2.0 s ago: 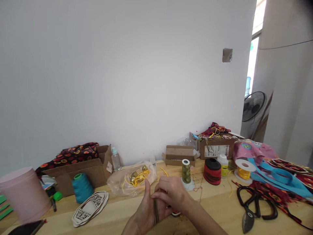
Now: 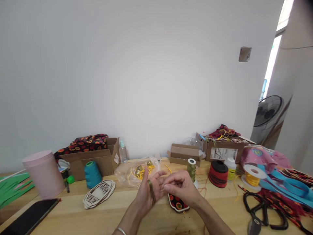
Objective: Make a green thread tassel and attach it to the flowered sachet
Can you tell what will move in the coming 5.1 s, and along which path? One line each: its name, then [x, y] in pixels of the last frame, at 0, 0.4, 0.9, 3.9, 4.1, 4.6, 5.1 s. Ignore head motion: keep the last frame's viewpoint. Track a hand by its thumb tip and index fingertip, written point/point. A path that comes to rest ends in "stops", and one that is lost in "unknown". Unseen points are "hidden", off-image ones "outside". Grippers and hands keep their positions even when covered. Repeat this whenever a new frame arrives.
green thread bundle: [152, 193] [161, 210] [146, 197] [150, 173] [142, 176] [159, 185] [158, 188]
left hand: [150, 168]/[165, 172] [162, 180]/[186, 205] [144, 169]/[160, 171] [148, 148]/[159, 142] [134, 152]/[150, 144] [147, 165]/[159, 156] [145, 167]/[158, 158]
right hand: [164, 187]/[162, 191] [163, 175]/[161, 180] [160, 193]/[157, 197] [149, 170]/[139, 185] [160, 193]/[154, 193] [170, 196]/[168, 188] [171, 195]/[168, 190]

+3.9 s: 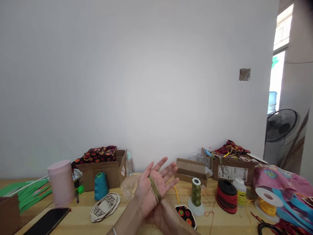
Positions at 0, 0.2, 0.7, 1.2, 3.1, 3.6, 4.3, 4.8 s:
green thread bundle: [155, 189] [147, 191] [163, 203] [162, 206] [158, 229] [146, 211] [145, 210] [152, 218]
left hand: [154, 163]/[164, 158] [141, 166]/[156, 159] [152, 180]/[163, 171] [150, 182]/[163, 173] [170, 204]/[190, 220] [147, 183]/[158, 174] [152, 185]/[163, 180] [157, 190]/[171, 184]
right hand: [154, 186]/[144, 200] [164, 211]/[158, 211] [174, 217]/[172, 207] [175, 216]/[172, 210] [173, 211]/[177, 224] [177, 205]/[176, 213] [217, 184]/[213, 181] [202, 186]/[200, 176]

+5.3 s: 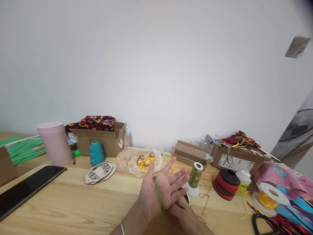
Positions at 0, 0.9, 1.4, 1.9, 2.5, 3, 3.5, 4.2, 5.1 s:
green thread bundle: [159, 194] [169, 207] [166, 224] [144, 192] [161, 191] [168, 215] [154, 192] [164, 196] [156, 192]
left hand: [155, 162]/[176, 159] [168, 172]/[194, 182] unknown

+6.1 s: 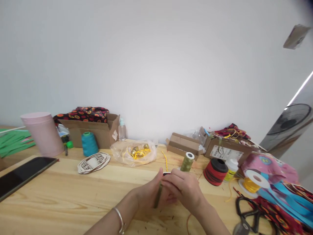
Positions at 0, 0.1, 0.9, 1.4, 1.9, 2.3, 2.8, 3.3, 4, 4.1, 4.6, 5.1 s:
green thread bundle: [158, 196] [158, 200] [143, 169] [157, 184] [157, 210] [136, 181] [122, 169] [143, 184] [144, 172] [150, 177] [153, 196] [142, 180]
left hand: [164, 167]/[188, 193] [167, 175]/[189, 202] [133, 147]/[150, 142] [154, 156]/[174, 159] [174, 197]/[191, 199] [144, 162]/[165, 162] [125, 147]/[139, 136] [146, 159]/[165, 151] [142, 149]/[154, 145] [148, 151]/[165, 153] [156, 162]/[186, 191] [135, 150]/[164, 151]
right hand: [165, 181]/[163, 182] [167, 178]/[164, 180] [157, 191]/[154, 198] [163, 183]/[159, 184] [165, 178]/[163, 185] [183, 172]/[182, 178] [225, 143]/[221, 145] [148, 165]/[140, 169] [154, 189]/[151, 190] [157, 185]/[154, 185] [158, 169]/[158, 171] [150, 179]/[148, 186]

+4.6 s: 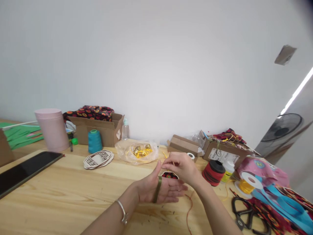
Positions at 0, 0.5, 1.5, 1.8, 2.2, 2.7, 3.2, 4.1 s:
green thread bundle: [157, 190] [147, 175] [142, 164] [151, 171] [159, 183] [157, 185] [147, 173] [147, 167]
left hand: [160, 160]/[188, 186] [142, 148]/[168, 150] [129, 145]/[145, 139] [145, 148]/[160, 146] [164, 158]/[185, 171] [161, 159]/[183, 185] [138, 147]/[165, 147] [145, 147]/[154, 143]
right hand: [163, 165]/[162, 168] [154, 176]/[152, 182] [159, 183]/[156, 188] [160, 178]/[157, 181] [166, 169]/[164, 171] [169, 168]/[166, 170] [159, 172]/[157, 179] [162, 169]/[161, 174]

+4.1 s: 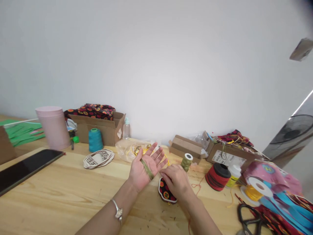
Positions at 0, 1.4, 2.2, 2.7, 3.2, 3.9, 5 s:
green thread bundle: [147, 169] [137, 155] [154, 131] [168, 157] [159, 146] [162, 156] hidden
left hand: [145, 147]/[155, 143] [129, 133]/[146, 128] [142, 107]/[163, 105] [164, 127]/[195, 153] [152, 114]/[187, 126] [165, 131]/[183, 145] unknown
right hand: [163, 171]/[162, 176] [160, 181]/[155, 185] [178, 140]/[175, 144] [172, 135]/[168, 138] [166, 156]/[161, 160] [170, 145]/[167, 149] [234, 192]/[224, 189]

